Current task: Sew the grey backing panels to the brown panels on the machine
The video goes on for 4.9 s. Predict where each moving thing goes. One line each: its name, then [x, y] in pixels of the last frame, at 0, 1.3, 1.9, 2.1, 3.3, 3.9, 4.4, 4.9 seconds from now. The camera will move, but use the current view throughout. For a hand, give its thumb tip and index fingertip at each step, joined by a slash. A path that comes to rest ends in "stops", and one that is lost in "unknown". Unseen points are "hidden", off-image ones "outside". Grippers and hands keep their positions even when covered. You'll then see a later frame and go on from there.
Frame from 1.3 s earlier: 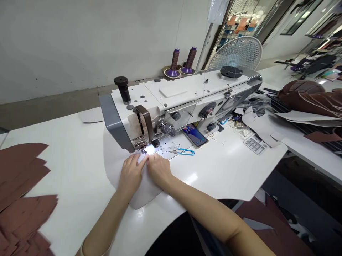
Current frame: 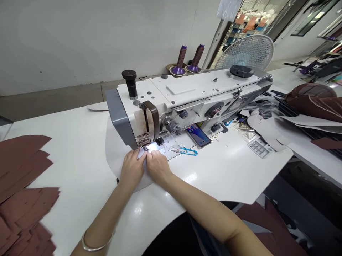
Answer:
grey-backed brown panel: [115, 151] [115, 143] [114, 142] [115, 142] [112, 137] [113, 136] [113, 133] [117, 127]
left hand: [140, 159]/[146, 153] [143, 161]/[146, 156] [139, 160]/[144, 153] [134, 158]/[142, 150] [134, 158]/[142, 149] [127, 157]/[130, 151] [132, 130]/[134, 131] [134, 138]/[135, 139]
right hand: [150, 158]/[149, 160] [149, 158]/[148, 161] [149, 159]/[146, 158] [150, 159]/[148, 160] [146, 161]/[147, 164] stops

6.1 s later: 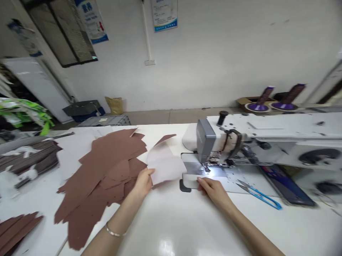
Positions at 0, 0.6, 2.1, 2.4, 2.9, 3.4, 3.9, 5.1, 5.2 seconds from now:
grey-backed brown panel: [165, 162] [172, 191] [167, 166] stops
left hand: [154, 169]/[155, 164] [198, 209]/[200, 221] [199, 178]/[210, 174] [199, 178]/[210, 174] [199, 178]/[210, 175] [198, 176]/[208, 173] [200, 175]/[207, 171] stops
right hand: [197, 178]/[199, 190] [212, 186]/[207, 185] [214, 182]/[212, 184] [213, 184]/[211, 185] [214, 185]/[211, 184] [212, 184]/[209, 185] [211, 181]/[207, 178] [208, 179]/[206, 180] [208, 178]/[206, 180]

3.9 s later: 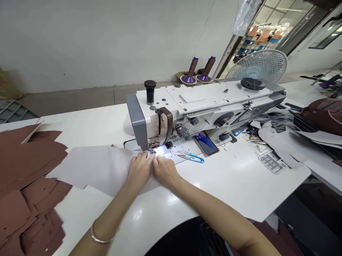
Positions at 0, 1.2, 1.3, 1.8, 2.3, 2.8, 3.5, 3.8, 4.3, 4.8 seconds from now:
grey-backed brown panel: [103, 169] [102, 168] [102, 167] [102, 160] [100, 148] [101, 141] [104, 133] [106, 128] stops

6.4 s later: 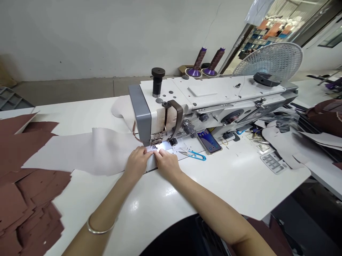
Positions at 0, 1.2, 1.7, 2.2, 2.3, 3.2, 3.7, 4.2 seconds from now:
grey-backed brown panel: [94, 151] [92, 147] [120, 179] [151, 191] [155, 209] [152, 203] [152, 197] [146, 189]
left hand: [148, 155]/[153, 152] [122, 149]/[128, 144] [84, 239]/[110, 209] unknown

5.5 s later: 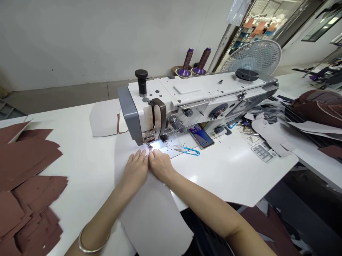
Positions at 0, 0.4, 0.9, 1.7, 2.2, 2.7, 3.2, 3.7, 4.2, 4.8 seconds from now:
grey-backed brown panel: [149, 201] [148, 194] [143, 185] [135, 164] [127, 152] [125, 151] [123, 148] [122, 142] [120, 138] [121, 135]
left hand: [144, 164]/[148, 155] [143, 162]/[147, 154] [143, 161]/[147, 153] [142, 160]/[146, 152] [141, 158]/[147, 152] [143, 158]/[151, 151] [143, 157]/[150, 150] [143, 156]/[150, 150] [143, 156]/[149, 150] [146, 158]/[149, 154]

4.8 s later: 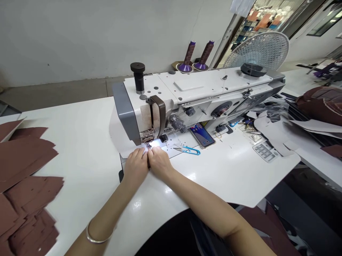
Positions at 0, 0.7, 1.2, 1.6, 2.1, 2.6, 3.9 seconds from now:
grey-backed brown panel: [118, 135] [116, 132] [115, 129] [115, 130] [117, 125] [119, 120] [116, 119]
left hand: [144, 157]/[148, 153] [137, 153]/[144, 146] [137, 154]/[145, 146] [134, 152]/[138, 144] unknown
right hand: [151, 156]/[149, 157] [152, 154]/[150, 156] [152, 154]/[150, 156] [151, 154]/[150, 156] [146, 161]/[146, 163] [148, 162]/[148, 165] [130, 165]/[133, 177]

